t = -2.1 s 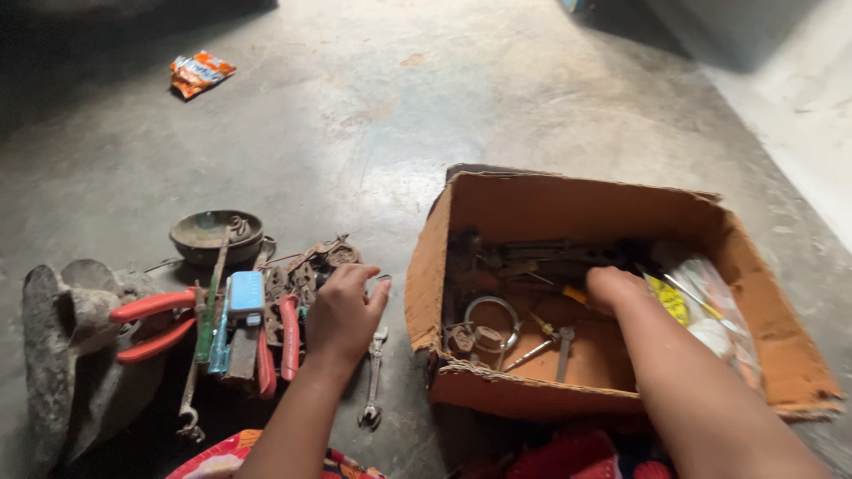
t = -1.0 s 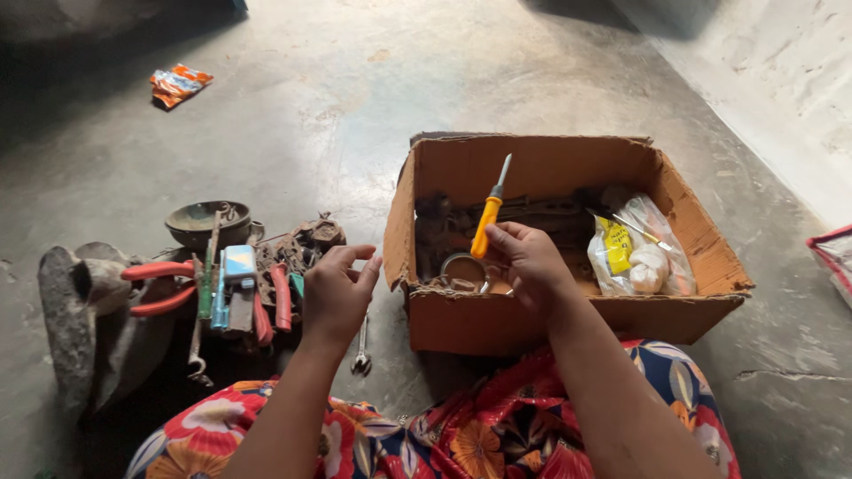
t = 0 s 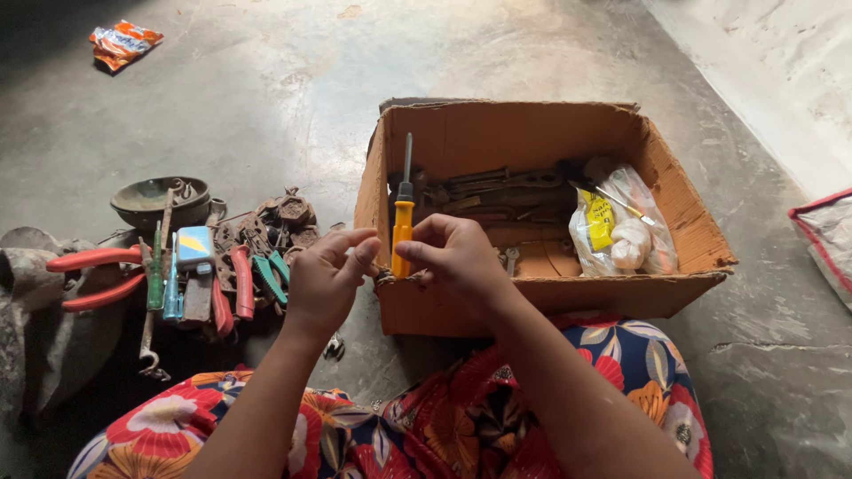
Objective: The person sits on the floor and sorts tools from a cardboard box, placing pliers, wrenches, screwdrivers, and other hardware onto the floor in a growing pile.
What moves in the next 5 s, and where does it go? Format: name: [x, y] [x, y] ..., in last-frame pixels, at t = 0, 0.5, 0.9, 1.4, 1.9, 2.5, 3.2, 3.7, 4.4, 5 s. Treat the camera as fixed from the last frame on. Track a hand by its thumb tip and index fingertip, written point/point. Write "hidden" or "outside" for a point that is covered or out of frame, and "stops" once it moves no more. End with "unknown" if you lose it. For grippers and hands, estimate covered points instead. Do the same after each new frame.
yellow-orange handled screwdriver: [403, 208] [373, 217] [341, 214] [110, 243] [129, 273] [123, 267] [127, 283] stops
small screwdriver with translucent yellow handle: [490, 254] [490, 254] [490, 254] [490, 254] [490, 254] [490, 254] [490, 254] [490, 254] [494, 223] [497, 197]
left hand: [376, 244]/[374, 234] [368, 244]/[379, 236] [344, 236]/[355, 237] [138, 260]/[117, 266] [150, 285]/[120, 292] [117, 289]/[122, 289] [286, 232]/[285, 220] [297, 225]/[293, 209] [303, 231]/[297, 214] [313, 233]/[308, 219]
right hand: [399, 244]/[405, 246] [379, 250]/[384, 250] [391, 236]/[387, 239] [398, 237]/[391, 238] [398, 242]/[393, 242] [395, 245]/[390, 244] [466, 168]/[466, 162] [506, 228]/[506, 223] [489, 257]/[499, 257] [504, 204]/[506, 200]

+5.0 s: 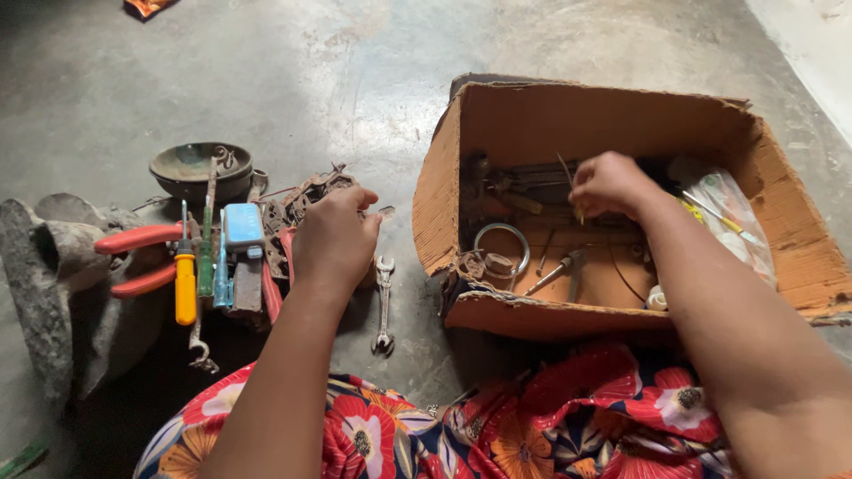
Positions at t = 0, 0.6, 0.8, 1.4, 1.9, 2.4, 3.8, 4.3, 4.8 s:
small screwdriver with translucent yellow handle: [572, 192] [520, 236] [513, 239] [181, 240] [185, 225] [205, 250] stops
straight dark metal rod: hidden hidden hidden hidden hidden hidden [566, 135] [511, 183] [408, 214]
left hand: [378, 217]/[371, 201] [497, 270]/[483, 241] [473, 262]/[467, 256] [178, 255]/[160, 255] [164, 243]/[172, 246] [326, 227]/[311, 212] [365, 197]/[355, 186] [491, 247]/[473, 220] [371, 225]/[374, 216]
right hand: [572, 198]/[574, 194] [504, 225]/[509, 233] [488, 239]/[488, 243] [500, 232]/[490, 229] [506, 231]/[496, 228] [555, 159]/[547, 159] [572, 158]/[576, 150] [501, 206]/[493, 211] [479, 223]/[472, 214]

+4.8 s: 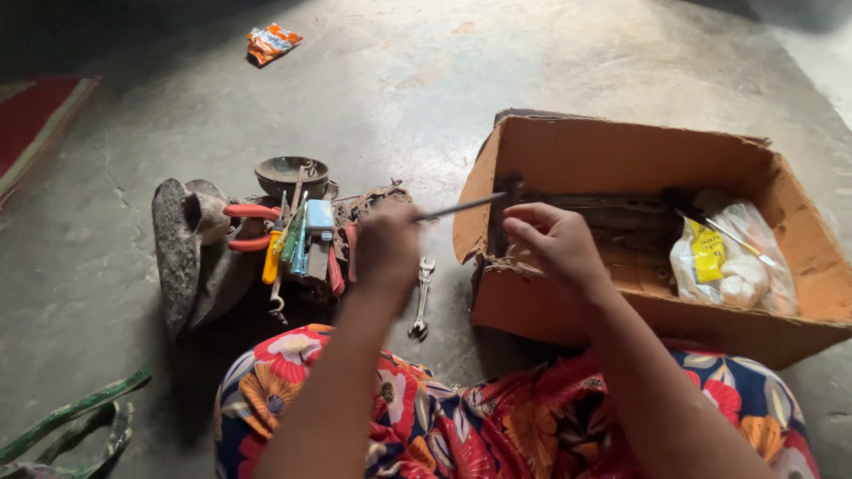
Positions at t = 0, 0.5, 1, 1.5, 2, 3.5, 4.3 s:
straight dark metal rod: [450, 210] [264, 220] [281, 221] [289, 225] [303, 223] stops
flat rusty multi-hole spanner: hidden hidden hidden hidden hidden [635, 207] [621, 218]
left hand: [419, 220]/[422, 214] [264, 241]/[247, 243] [264, 244]/[260, 247] [256, 250]/[261, 254] [378, 212]/[356, 199] [415, 203]/[398, 190] [418, 207]/[403, 193]
right hand: [510, 224]/[504, 218] [509, 234]/[507, 226] [509, 235]/[508, 227] [509, 233]/[509, 225] [545, 197]/[548, 188] [604, 224]/[599, 227] [596, 224]/[590, 221]

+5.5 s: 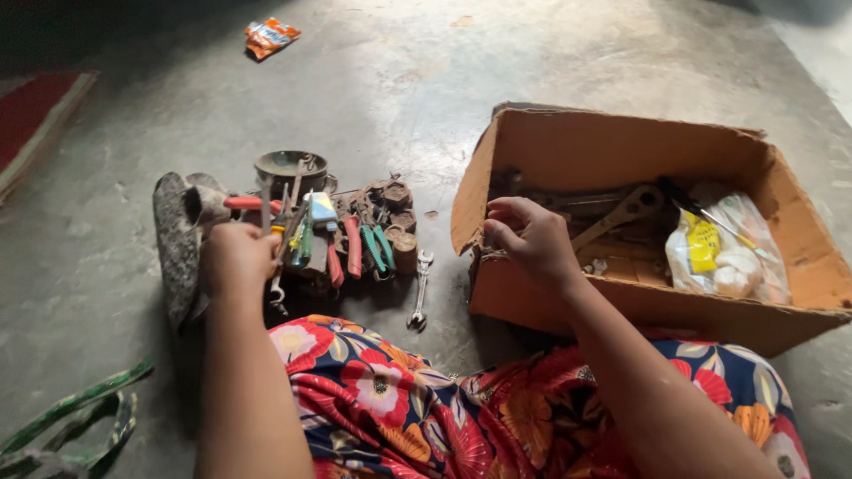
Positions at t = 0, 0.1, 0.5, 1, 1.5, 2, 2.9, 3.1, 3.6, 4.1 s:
small dull metal spanner: [265, 217] [260, 227] [281, 217] [291, 219] stops
large silver open-end wrench: hidden hidden hidden hidden hidden hidden [584, 155] [598, 148] [560, 205] [530, 219]
left hand: [281, 239]/[271, 243] [273, 248]/[259, 250] [259, 234]/[257, 238] [265, 225]/[266, 230] [375, 206]/[367, 192] [392, 193]/[385, 185] [397, 194]/[389, 186] [404, 202]/[396, 192] [465, 221]/[461, 219] [496, 253]/[497, 248]
right hand: [489, 222]/[492, 205] [488, 223]/[491, 207] [485, 226]/[487, 213] [483, 228]/[484, 214] [530, 199]/[532, 196] [596, 190]/[591, 191] [589, 161]/[598, 157] [589, 138]/[602, 139] [572, 182]/[572, 193] [533, 200]/[531, 204]

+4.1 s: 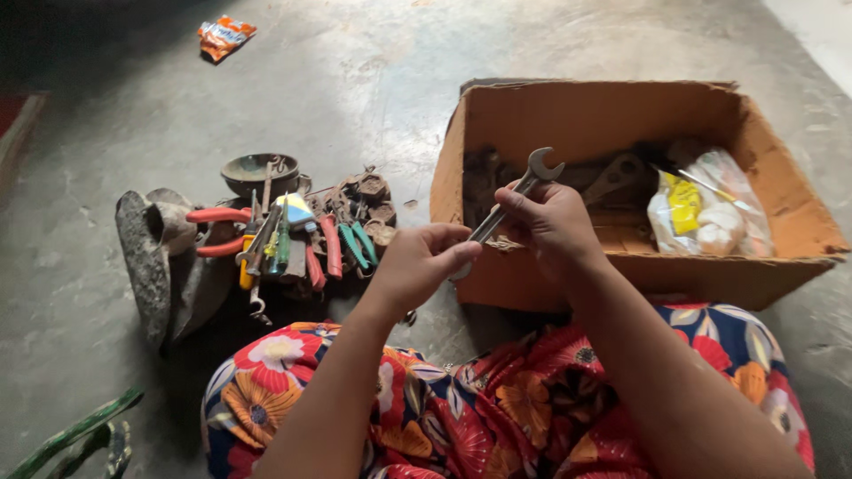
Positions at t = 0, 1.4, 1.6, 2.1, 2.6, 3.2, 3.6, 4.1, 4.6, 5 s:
large silver open-end wrench: [501, 213] [253, 234] stops
flat rusty multi-hole spanner: [596, 190] [596, 190] [596, 190] [596, 190] [596, 190] [596, 190] [596, 190] [573, 199] [566, 158] [536, 178]
left hand: [471, 249]/[473, 243] [228, 251]/[227, 252] [231, 253]/[231, 253] [243, 259]/[236, 260] [235, 260]/[234, 261] [327, 221]/[320, 220] [404, 210]/[388, 205] [399, 198]/[384, 187] [396, 197]/[385, 184] [460, 229]/[433, 177]
right hand: [505, 191]/[503, 195] [518, 184]/[504, 189] [519, 183]/[503, 187] [519, 180]/[504, 185] [519, 180]/[504, 186] [514, 172]/[506, 175] [588, 194]/[584, 194] [586, 213]/[587, 211] [575, 150]/[597, 138] [574, 148]/[566, 156]

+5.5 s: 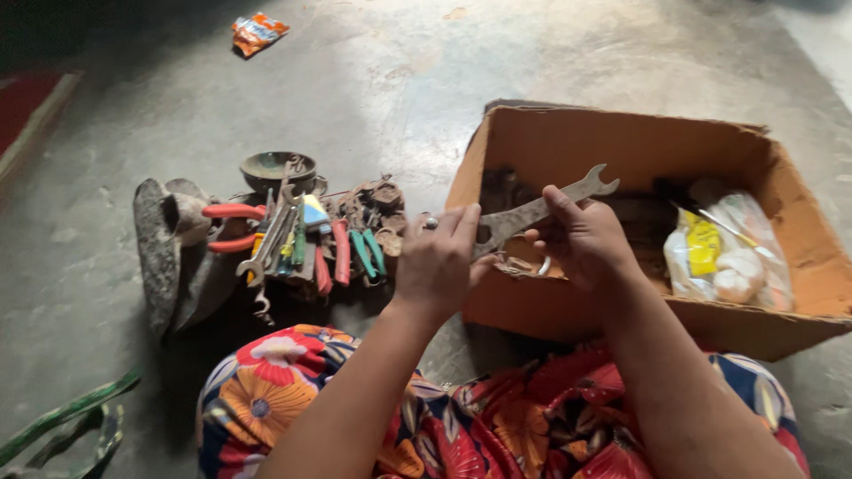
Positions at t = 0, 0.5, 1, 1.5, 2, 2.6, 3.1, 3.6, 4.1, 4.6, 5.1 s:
flat rusty multi-hole spanner: [534, 213] [327, 176] [261, 232] [267, 239] [283, 230] stops
bent metal rod with loop handle: hidden hidden hidden hidden hidden hidden hidden hidden [652, 192] [724, 183] [658, 179]
left hand: [493, 263]/[472, 202] [319, 220]/[291, 202] [270, 261]/[243, 266] [270, 263]/[242, 260] [300, 258]/[265, 250] [417, 212]/[396, 190] [433, 212]/[414, 186] [434, 214]/[416, 190] [442, 221]/[427, 200] [449, 236]/[440, 212] [453, 232]/[446, 215]
right hand: [553, 191]/[541, 206] [525, 198]/[505, 197] [529, 205]/[510, 208] [529, 204]/[513, 206] [528, 201]/[512, 204] [561, 200]/[562, 186] [585, 230]/[584, 231] [592, 244]/[591, 237] [636, 172]/[649, 173] [762, 146]/[758, 153] [747, 163]/[732, 170]

